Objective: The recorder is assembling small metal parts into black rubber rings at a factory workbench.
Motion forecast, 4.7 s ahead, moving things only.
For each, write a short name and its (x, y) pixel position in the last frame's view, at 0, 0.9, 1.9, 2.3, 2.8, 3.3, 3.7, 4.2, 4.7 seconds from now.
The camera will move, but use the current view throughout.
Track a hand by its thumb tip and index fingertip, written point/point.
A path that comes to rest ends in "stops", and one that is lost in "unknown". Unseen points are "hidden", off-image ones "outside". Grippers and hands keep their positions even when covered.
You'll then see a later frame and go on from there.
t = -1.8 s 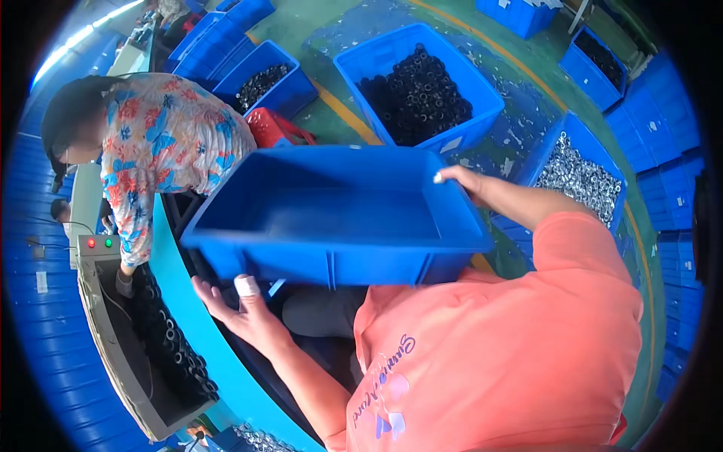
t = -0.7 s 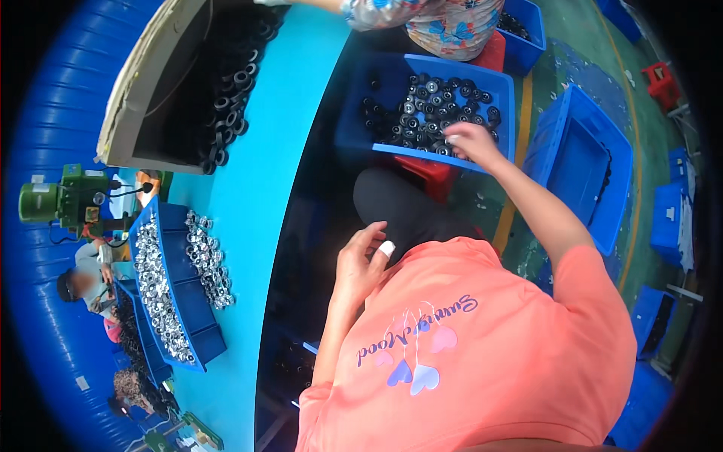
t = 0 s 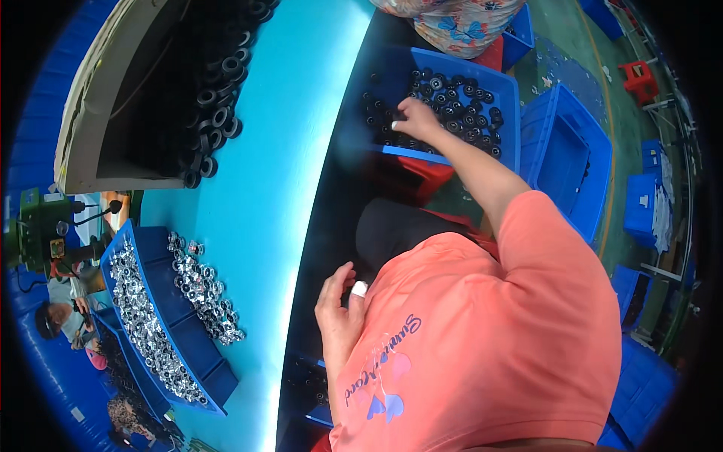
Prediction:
left hand: (356, 287)/(349, 267) (276, 202)/(272, 187) (285, 203)/(286, 187) (281, 201)/(283, 185) (280, 206)/(282, 189) (273, 207)/(276, 186) (290, 211)/(292, 197) (277, 239)/(280, 232) (201, 218)/(216, 222)
right hand: (398, 126)/(403, 114) (241, 38)/(240, 36) (211, 176)/(193, 180) (207, 161)/(198, 162) (172, 68)/(171, 52) (193, 51)/(187, 43) (218, 203)/(207, 211) (200, 243)/(187, 237) (201, 177)/(193, 176)

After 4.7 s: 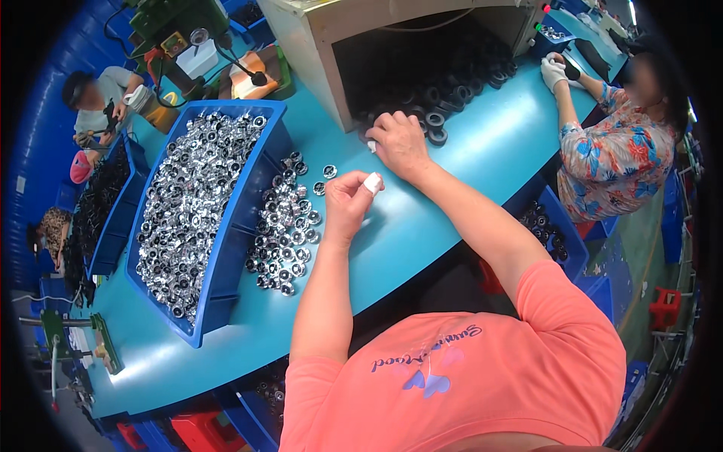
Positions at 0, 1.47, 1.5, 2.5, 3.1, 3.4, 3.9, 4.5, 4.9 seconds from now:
shiny metal hub: (330, 172) (341, 158) (341, 157) (341, 153) (336, 162) (332, 163) (333, 170) (335, 161) (333, 164)
left hand: (375, 177)/(380, 192) (294, 167)/(313, 164) (293, 167)/(311, 164) (299, 169)/(328, 166) (310, 165)/(322, 157) (310, 163)/(325, 154) (306, 163)/(327, 154) (333, 162)/(332, 149) (333, 161)/(333, 151)
right hand: (376, 143)/(372, 136) (335, 173)/(330, 159) (336, 168)/(330, 155) (342, 152)/(331, 146) (340, 172)/(334, 156) (341, 169)/(333, 157) (345, 170)/(336, 166) (344, 162)/(339, 155) (342, 163)/(337, 159)

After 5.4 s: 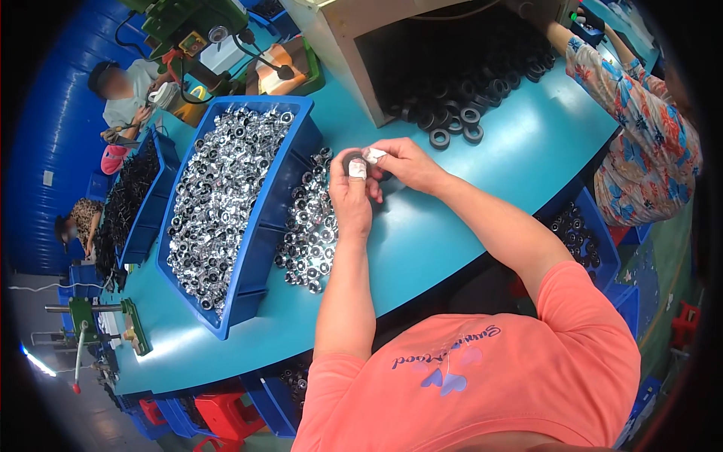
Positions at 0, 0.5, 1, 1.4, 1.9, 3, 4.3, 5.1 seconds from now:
black rubber ring: (355, 162) (353, 166) (352, 163) (354, 167) (349, 165) (369, 163) (362, 163) (296, 370)
left hand: (357, 161)/(360, 151) (357, 163)/(357, 154) (355, 160)/(355, 152) (358, 163)/(354, 153) (349, 162)/(352, 152) (375, 179)/(359, 152) (373, 167)/(360, 154) (314, 356)/(282, 360)
right hand: (371, 159)/(362, 164) (371, 165)/(360, 166) (372, 167)/(358, 163) (373, 176)/(359, 166) (373, 174)/(359, 166) (366, 167)/(360, 160) (366, 148)/(366, 158) (349, 175)/(351, 182)

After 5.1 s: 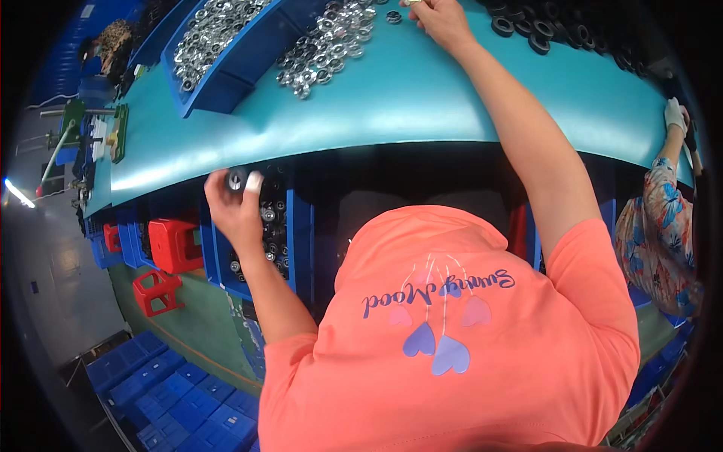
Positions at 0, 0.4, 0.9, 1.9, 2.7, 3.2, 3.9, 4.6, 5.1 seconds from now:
left hand: (262, 171)/(227, 162) (260, 259)/(238, 247) (389, 230)/(395, 212) (425, 230)/(422, 230) (378, 68)/(380, 62) (422, 169)/(427, 160) (437, 111)/(448, 97) (444, 90)/(448, 82) (445, 84)/(449, 71)
right hand: (390, 13)/(388, 22) (383, 30)/(385, 36) (397, 52)/(401, 44) (399, 38)/(405, 34) (390, 66)/(398, 63) (393, 52)/(390, 47) outside outside outside

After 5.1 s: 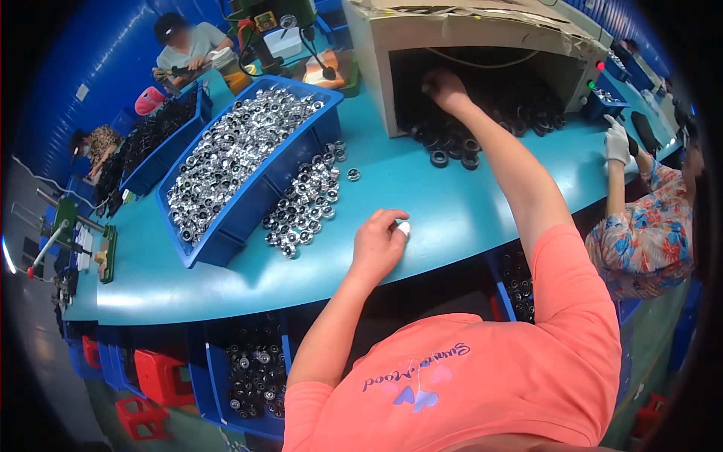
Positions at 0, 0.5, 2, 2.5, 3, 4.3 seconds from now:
black rubber ring: hidden (375, 172) (347, 173) stops
shiny metal hub: (354, 175) hidden (366, 152) (368, 150) (358, 168) (357, 161)
left hand: (403, 229)/(405, 217) (393, 182)/(374, 151) (364, 181)/(347, 157) (364, 181)/(346, 155) (366, 182)/(348, 155) (352, 175)/(347, 154)
right hand: (424, 89)/(426, 81) (393, 161)/(384, 165) (367, 163)/(357, 145) (370, 160)/(361, 144) (365, 178)/(355, 161) (363, 168)/(353, 157)

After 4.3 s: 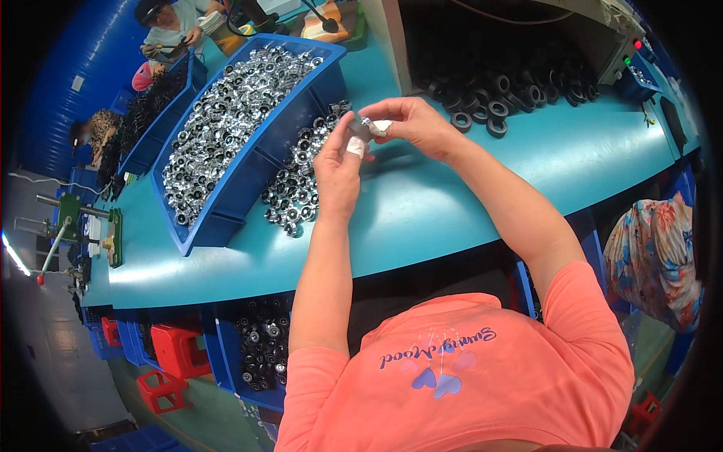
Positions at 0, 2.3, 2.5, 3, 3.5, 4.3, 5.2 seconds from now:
shiny metal hub: (366, 123) (362, 139) (351, 140) (354, 138) (354, 137) (355, 136) (365, 137)
left hand: (360, 140)/(354, 114) (363, 138)/(356, 122) (355, 138)/(353, 123) (359, 137)/(355, 119) (358, 139)/(356, 121) (345, 136)/(350, 122) (364, 140)/(363, 118)
right hand: (373, 132)/(361, 118) (369, 148)/(366, 127) (365, 138)/(355, 127) (361, 140)/(353, 134) (360, 134)/(358, 137) (478, 47)/(462, 59) (369, 140)/(359, 126)

